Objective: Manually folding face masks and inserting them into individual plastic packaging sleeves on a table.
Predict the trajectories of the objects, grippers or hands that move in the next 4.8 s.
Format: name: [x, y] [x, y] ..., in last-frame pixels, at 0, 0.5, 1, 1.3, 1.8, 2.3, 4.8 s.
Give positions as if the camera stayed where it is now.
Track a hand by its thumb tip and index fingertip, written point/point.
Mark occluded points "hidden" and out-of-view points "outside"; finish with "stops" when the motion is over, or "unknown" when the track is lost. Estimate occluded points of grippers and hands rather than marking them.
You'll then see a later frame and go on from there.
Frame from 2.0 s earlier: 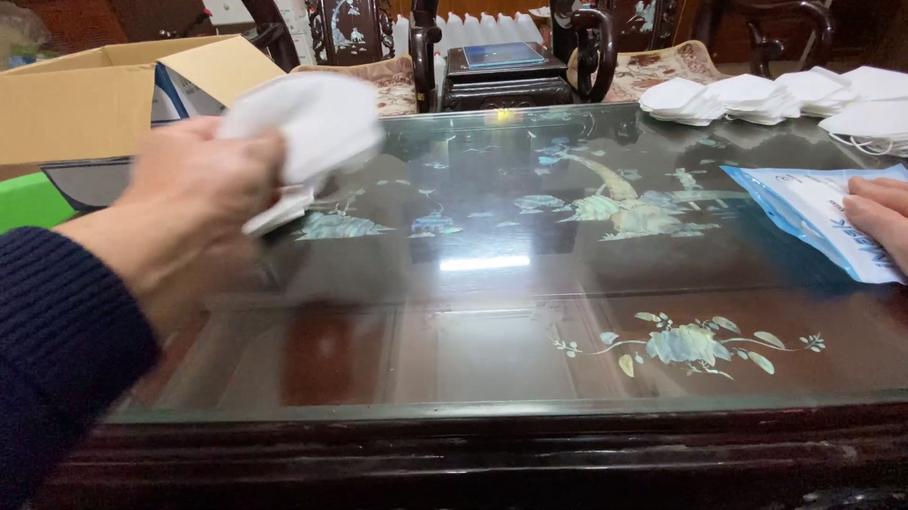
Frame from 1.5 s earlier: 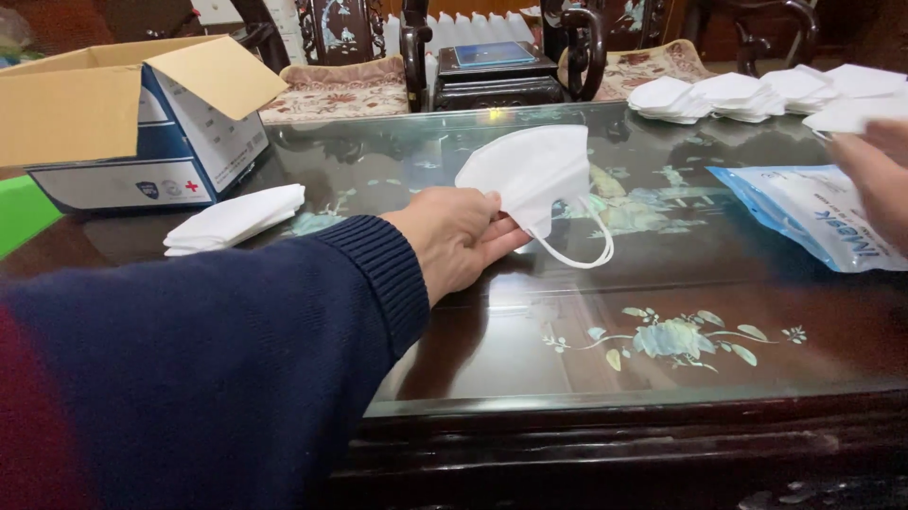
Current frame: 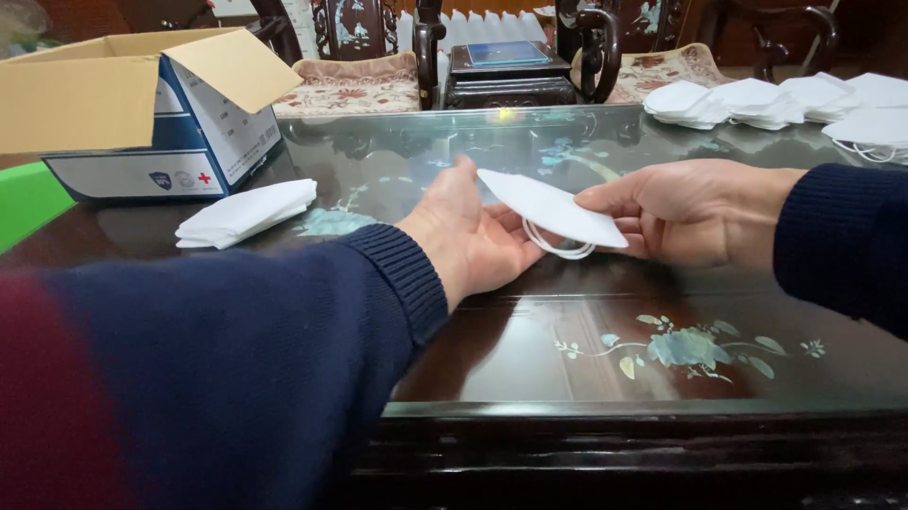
blue and white plastic mask pouch: [829, 207] [813, 206] [805, 205] [763, 206] [653, 260] [665, 246] [837, 218]
white folded face mask: [556, 210] [558, 208] [557, 210] [567, 209] [577, 229] hidden hidden
left hand: [483, 164]/[546, 191] [551, 212]/[546, 192] [536, 210]/[540, 200] [546, 208]/[557, 196] [567, 225]/[547, 236] [607, 261]/[598, 236] [255, 226]/[196, 224]
right hand: [574, 204]/[569, 208] [637, 159]/[643, 162] [784, 219]/[814, 214] [772, 177]/[772, 192] [575, 183]/[597, 238] [652, 197]/[659, 169] unknown

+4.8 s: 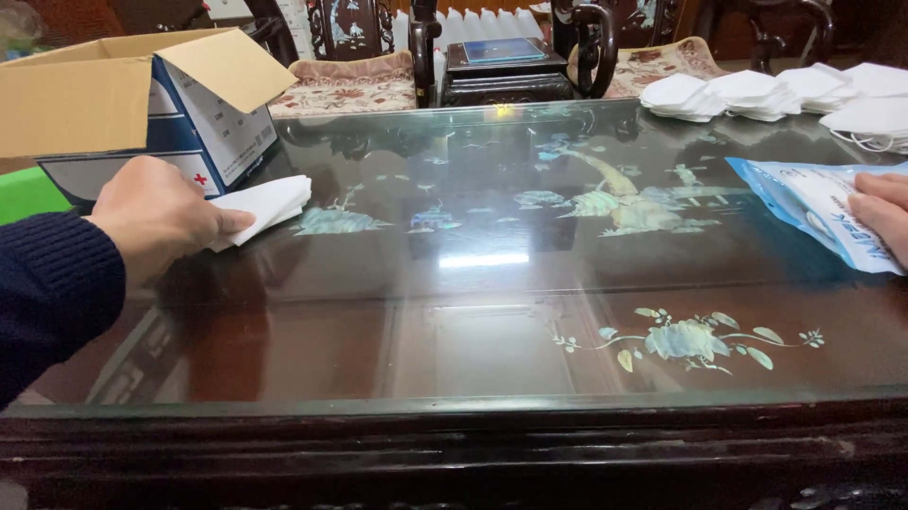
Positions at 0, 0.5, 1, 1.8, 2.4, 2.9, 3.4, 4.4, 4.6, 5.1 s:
blue and white plastic mask pouch: [834, 210] [834, 210] [834, 210] [834, 210] [834, 210] [834, 210] [817, 208] [658, 209] [620, 218] [637, 226]
white folded face mask: [258, 204] [277, 114] [545, 157] [545, 164] [559, 185] [550, 203] [549, 208] [570, 207] [548, 214] hidden
left hand: [255, 226]/[197, 225] [272, 132]/[250, 119] [506, 198]/[506, 195] [531, 204]/[536, 207] [533, 201]/[550, 193] [529, 195]/[530, 189] [526, 201]/[528, 200] [557, 241]/[530, 221] [524, 194]/[553, 183] [585, 222]/[577, 230]

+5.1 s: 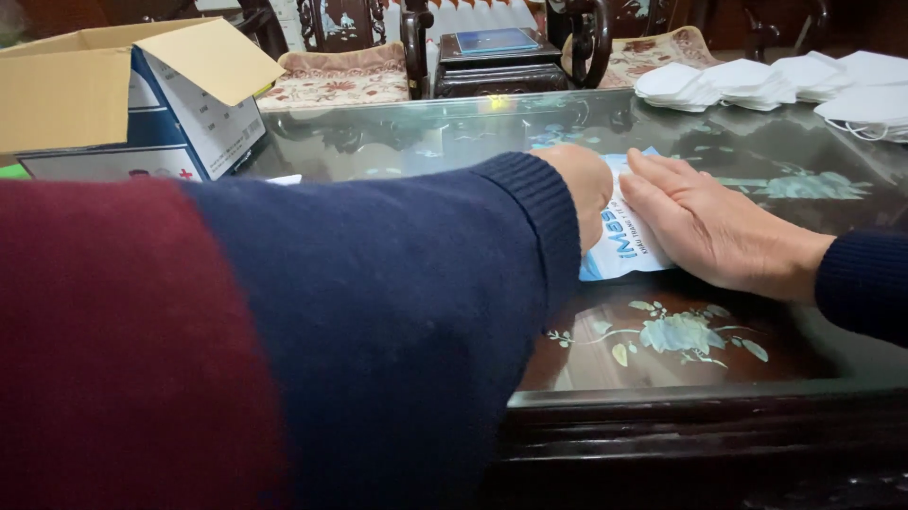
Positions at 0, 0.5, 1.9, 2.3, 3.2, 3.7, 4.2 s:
blue and white plastic mask pouch: [631, 220] [624, 224] [818, 198] stops
white folded face mask: [243, 190] [243, 190] [243, 190] [233, 204] [538, 165] [541, 167] [540, 153]
left hand: [579, 215]/[571, 224] [567, 261]/[556, 238] [265, 175]/[238, 163] [232, 231]/[192, 230] [497, 192]/[497, 185] [526, 171]/[530, 177] [532, 205]/[545, 207]
right hand: [623, 179]/[624, 152] [619, 189]/[596, 193] [840, 188]/[843, 166] [832, 188]/[841, 164] unknown

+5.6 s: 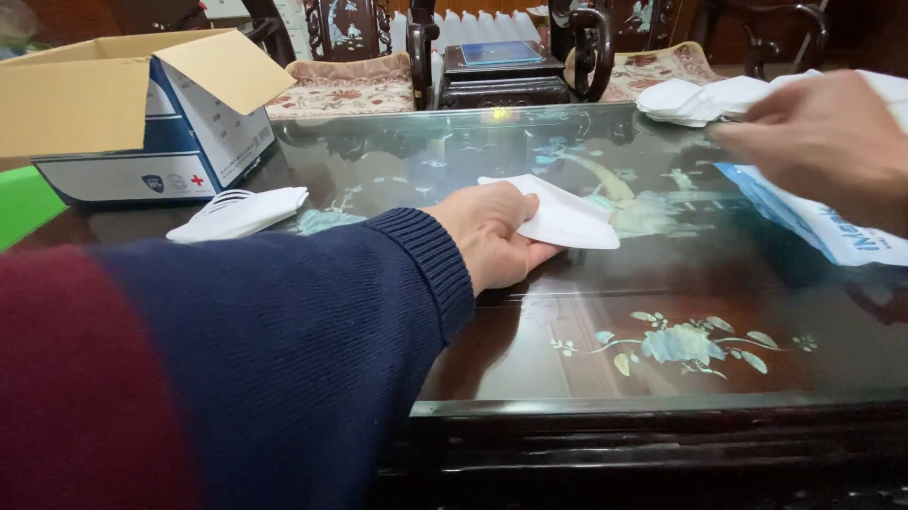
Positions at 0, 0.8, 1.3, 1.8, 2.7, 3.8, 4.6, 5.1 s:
blue and white plastic mask pouch: [830, 222] [714, 204] [622, 227] [642, 235] [641, 246] [824, 216] [821, 205] [821, 205]
white folded face mask: [556, 214] [617, 203] [559, 214] hidden hidden hidden hidden hidden
white folded face mask: [241, 214] [241, 214] [241, 214] [241, 214] [241, 214] hidden [256, 211] [317, 118]
left hand: [533, 207]/[534, 198] [585, 198]/[580, 188] [537, 196]/[562, 177] [591, 223]/[596, 223] [584, 245]/[575, 248] [448, 174]/[443, 187] [238, 233]/[217, 221] [297, 119]/[288, 137]
right hand: [705, 134]/[731, 141] [722, 175]/[727, 202] [603, 153]/[623, 193] [638, 192]/[629, 168] [622, 210]/[639, 249] [835, 197]/[846, 223] [832, 197]/[840, 196] [833, 167]/[884, 141]

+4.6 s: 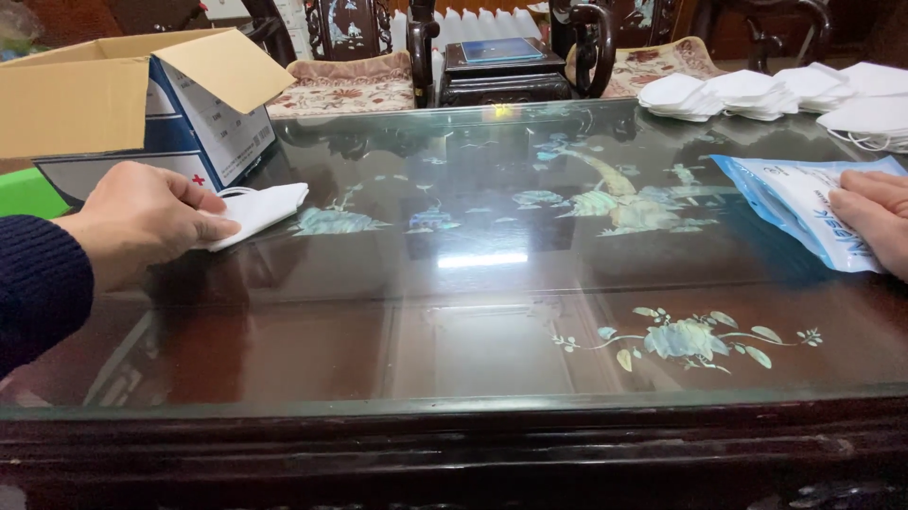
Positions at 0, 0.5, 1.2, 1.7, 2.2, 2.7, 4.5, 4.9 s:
blue and white plastic mask pouch: [816, 208] [816, 208] [816, 208] [816, 208] [816, 208] [816, 208] [639, 230] [637, 234]
white folded face mask: [255, 210] [313, 114] [556, 170] [559, 157] [552, 206] [552, 209] hidden hidden
left hand: [238, 232]/[217, 220] [295, 117]/[286, 135] [536, 209]/[545, 211] [538, 209]/[546, 211] [435, 141]/[540, 184] [524, 206]/[532, 191] [579, 240]/[583, 223] [579, 234]/[566, 245]
right hand: [831, 191]/[839, 190] [831, 161]/[882, 134] [572, 202]/[563, 214] [576, 206]/[575, 199] [575, 199]/[572, 205] [643, 160]/[664, 147] [637, 184]/[626, 199] [637, 193]/[627, 167]

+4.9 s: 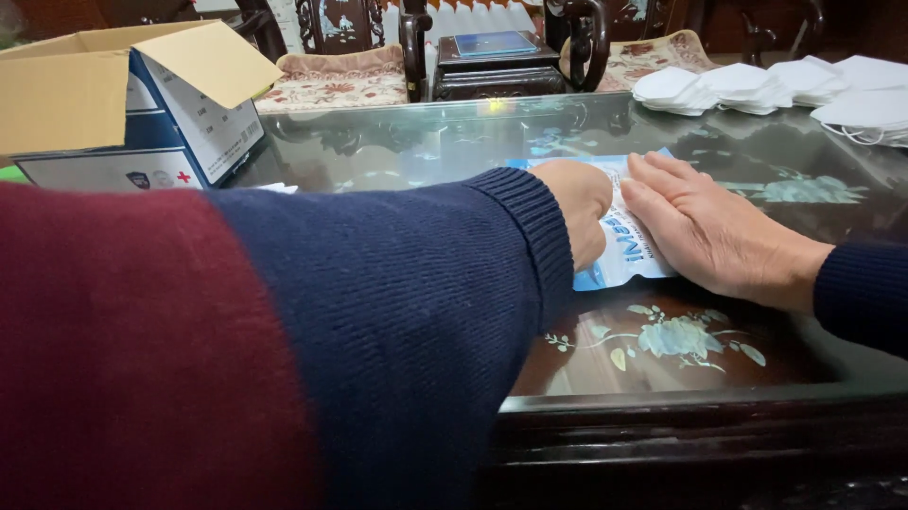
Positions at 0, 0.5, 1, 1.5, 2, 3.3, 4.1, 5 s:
blue and white plastic mask pouch: [627, 227] [623, 232] [638, 213] [807, 197] [808, 199] [808, 199] hidden hidden
white folded face mask: [225, 201] [225, 201] [225, 201] [225, 201] [231, 212] [533, 157] [527, 156] [542, 195]
left hand: [571, 228]/[558, 239] [564, 231]/[559, 235] [468, 213]/[482, 191] [448, 206]/[466, 214] [216, 236]/[175, 234] [480, 187]/[496, 183] [525, 206]/[540, 201] [481, 142]/[525, 174]
right hand: [628, 186]/[619, 159] [612, 193]/[615, 227] [646, 198]/[645, 171] [823, 184]/[834, 193] [818, 181]/[832, 205] [781, 88]/[808, 85] [558, 190]/[551, 204] [562, 186]/[559, 191]

